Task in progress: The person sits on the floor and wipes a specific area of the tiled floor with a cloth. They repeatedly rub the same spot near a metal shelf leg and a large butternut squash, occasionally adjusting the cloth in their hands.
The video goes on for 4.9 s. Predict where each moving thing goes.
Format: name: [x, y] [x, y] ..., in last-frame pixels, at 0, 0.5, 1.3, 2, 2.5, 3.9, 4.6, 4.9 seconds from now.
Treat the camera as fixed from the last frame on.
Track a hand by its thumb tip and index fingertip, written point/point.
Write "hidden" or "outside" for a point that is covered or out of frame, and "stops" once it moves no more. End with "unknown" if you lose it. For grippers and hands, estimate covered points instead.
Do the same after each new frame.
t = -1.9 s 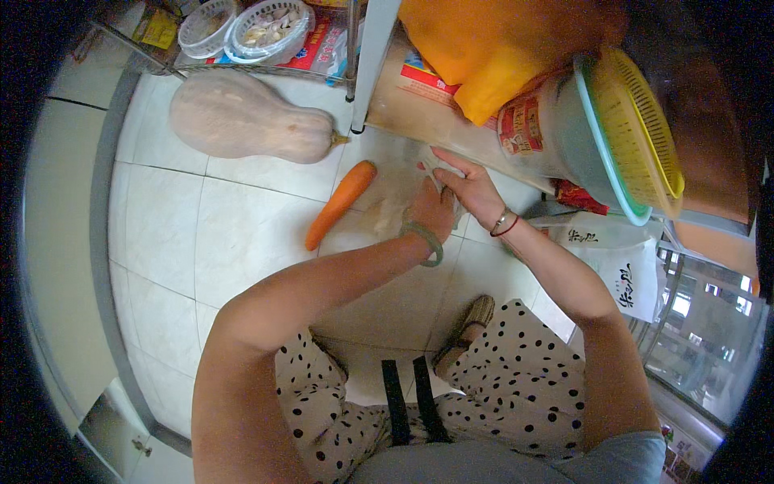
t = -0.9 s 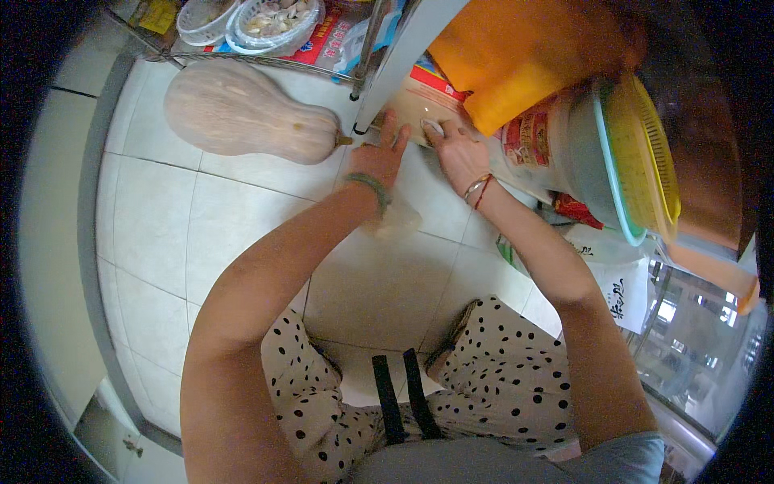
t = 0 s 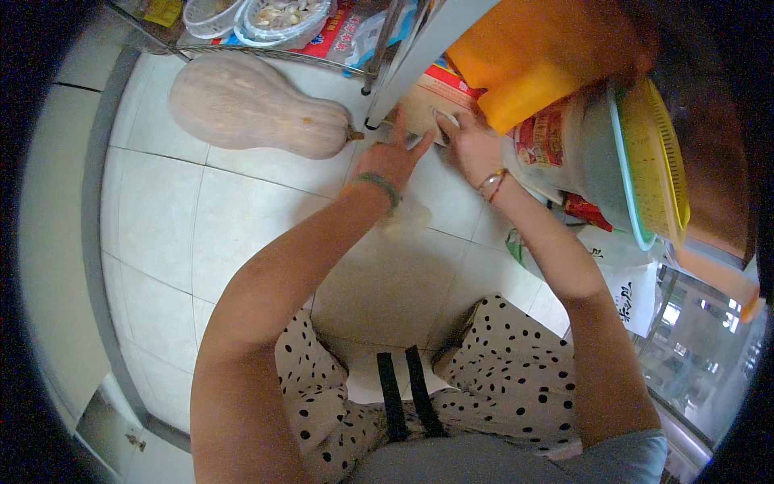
gray-white cleaning cloth: [441, 125] [443, 127] [473, 154] [440, 129] [433, 127] [463, 135] [439, 134] [433, 120]
left hand: [395, 156]/[430, 132] [396, 157]/[430, 133] [403, 159]/[436, 132] [401, 164]/[436, 139] [399, 165]/[434, 141] [402, 159]/[435, 132] [404, 163]/[433, 144] [411, 160]/[435, 141]
right hand: [458, 139]/[442, 118] [459, 139]/[443, 121] [481, 171]/[465, 144] [457, 146]/[430, 127] [450, 141]/[423, 129] [483, 152]/[461, 128] [451, 152]/[436, 136] [445, 134]/[431, 118]

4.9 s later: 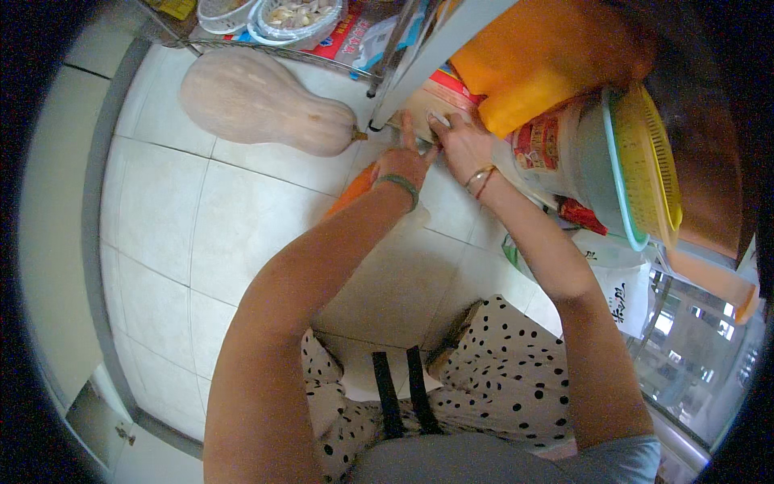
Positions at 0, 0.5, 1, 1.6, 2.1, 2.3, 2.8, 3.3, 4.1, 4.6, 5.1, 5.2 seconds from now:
gray-white cleaning cloth: [435, 123] [453, 133] [439, 117] [438, 108] [443, 104] [442, 129] [445, 131] [442, 131] [448, 106] [457, 118] [460, 147] [447, 131]
left hand: [412, 162]/[436, 145] [416, 147]/[440, 125] [405, 159]/[433, 137] [407, 165]/[433, 141] [407, 166]/[434, 139] [403, 169]/[433, 139] [405, 168]/[433, 138] [401, 168]/[431, 139] [400, 171]/[433, 141] [405, 165]/[436, 140] [398, 166]/[416, 134] [396, 164]/[412, 132]
right hand: [447, 137]/[434, 122] [463, 147]/[449, 121] [446, 129]/[439, 111] [447, 123]/[441, 102] [445, 115]/[437, 100] [448, 141]/[438, 125] [450, 141]/[442, 125] [449, 151]/[441, 131] [454, 122]/[454, 96] [461, 126]/[463, 108] [469, 161]/[456, 134] [459, 144]/[444, 120]

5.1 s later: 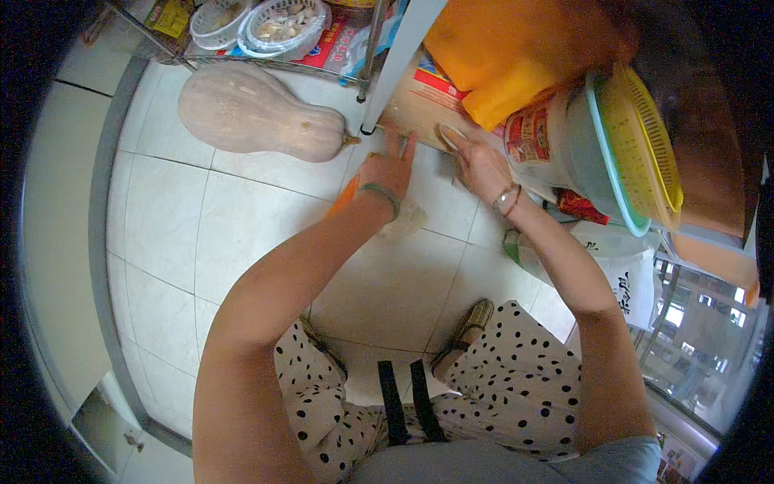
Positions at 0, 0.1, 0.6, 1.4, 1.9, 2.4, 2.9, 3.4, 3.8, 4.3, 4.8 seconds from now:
gray-white cleaning cloth: [451, 145] [436, 130] [405, 113] [416, 114] [421, 105] [398, 121] [413, 144] [390, 136] [388, 138] [390, 141] [401, 109]
left hand: [391, 168]/[407, 136] [389, 167]/[403, 135] [393, 172]/[402, 139] [384, 169]/[395, 129] [385, 171]/[395, 129] [375, 171]/[386, 131] [393, 172]/[386, 130] [383, 168]/[379, 133] [377, 176]/[381, 143] [368, 182]/[374, 165] [378, 160]/[389, 124]
right hand: [460, 159]/[446, 133] [449, 143]/[432, 120] [411, 112]/[403, 97] [421, 111]/[419, 102] [409, 66]/[415, 56] [399, 107]/[397, 97] [420, 140]/[401, 118] [399, 135]/[389, 123] [395, 136]/[380, 120] [401, 151]/[384, 136] [407, 116]/[399, 102]

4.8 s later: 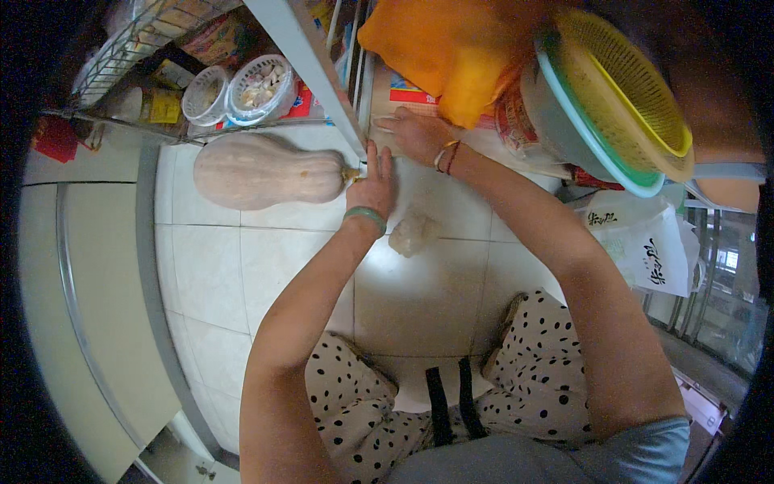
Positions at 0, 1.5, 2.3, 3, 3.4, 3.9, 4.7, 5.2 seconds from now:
gray-white cleaning cloth: [387, 131] [382, 130] [385, 159] [388, 124] [447, 160] [458, 170] [448, 165] [449, 165]
left hand: [381, 183]/[381, 147] [387, 194]/[383, 154] [378, 198]/[378, 157] [382, 188]/[384, 146] [386, 192]/[379, 147] [381, 180]/[399, 149] [393, 176]/[417, 148] [425, 175]/[427, 151]
right hand: [394, 135]/[383, 124] [384, 126]/[390, 121] [388, 155]/[384, 147] [400, 123]/[388, 111] [456, 166]/[437, 150] [465, 169]/[447, 151] [452, 175]/[445, 148] [457, 167]/[449, 146]

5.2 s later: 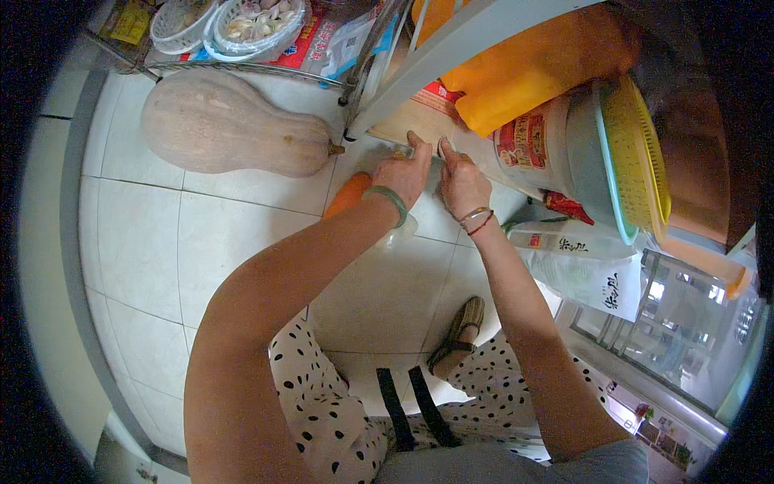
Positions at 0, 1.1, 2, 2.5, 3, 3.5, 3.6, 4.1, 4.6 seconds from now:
gray-white cleaning cloth: [440, 163] [440, 139] [443, 133] [440, 130] [437, 134] [433, 141] [432, 141] [433, 129] [431, 123]
right hand: [448, 168]/[444, 144] [446, 144]/[445, 130] [452, 129]/[453, 118] [450, 130]/[449, 113] [443, 133]/[441, 123] [435, 146]/[435, 132] [436, 143]/[436, 128] [438, 128]/[437, 118] [438, 125]/[437, 107]

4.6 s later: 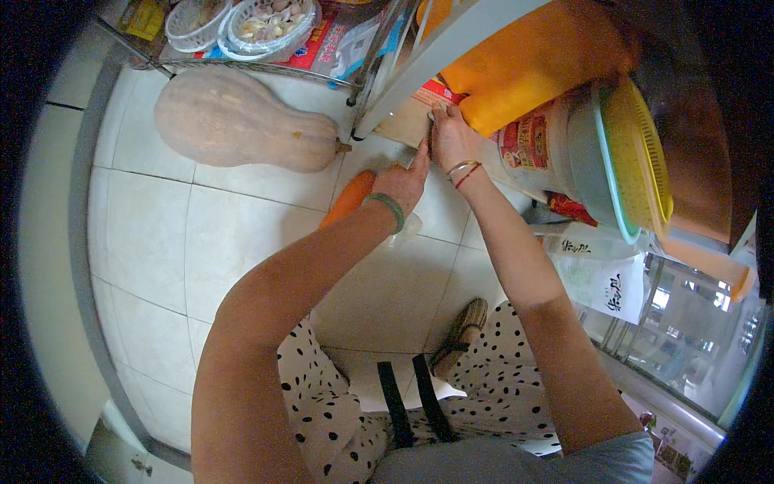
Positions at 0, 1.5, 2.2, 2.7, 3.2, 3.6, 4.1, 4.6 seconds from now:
gray-white cleaning cloth: [432, 126] [450, 150] [432, 167] [478, 182] [471, 175] [456, 163] [478, 154] [462, 157]
left hand: [414, 177]/[422, 143] [367, 167]/[394, 134] [373, 184]/[394, 131] [377, 173]/[396, 136] [429, 163]/[445, 145] [429, 171]/[447, 150] [427, 175]/[446, 154] [430, 178]/[446, 155]
right hand: [439, 127]/[438, 110] [450, 153]/[451, 134] [436, 166]/[437, 143] [480, 184]/[475, 162] [479, 180]/[474, 156] [459, 164]/[463, 144] [480, 154]/[484, 135] [470, 164]/[468, 148]

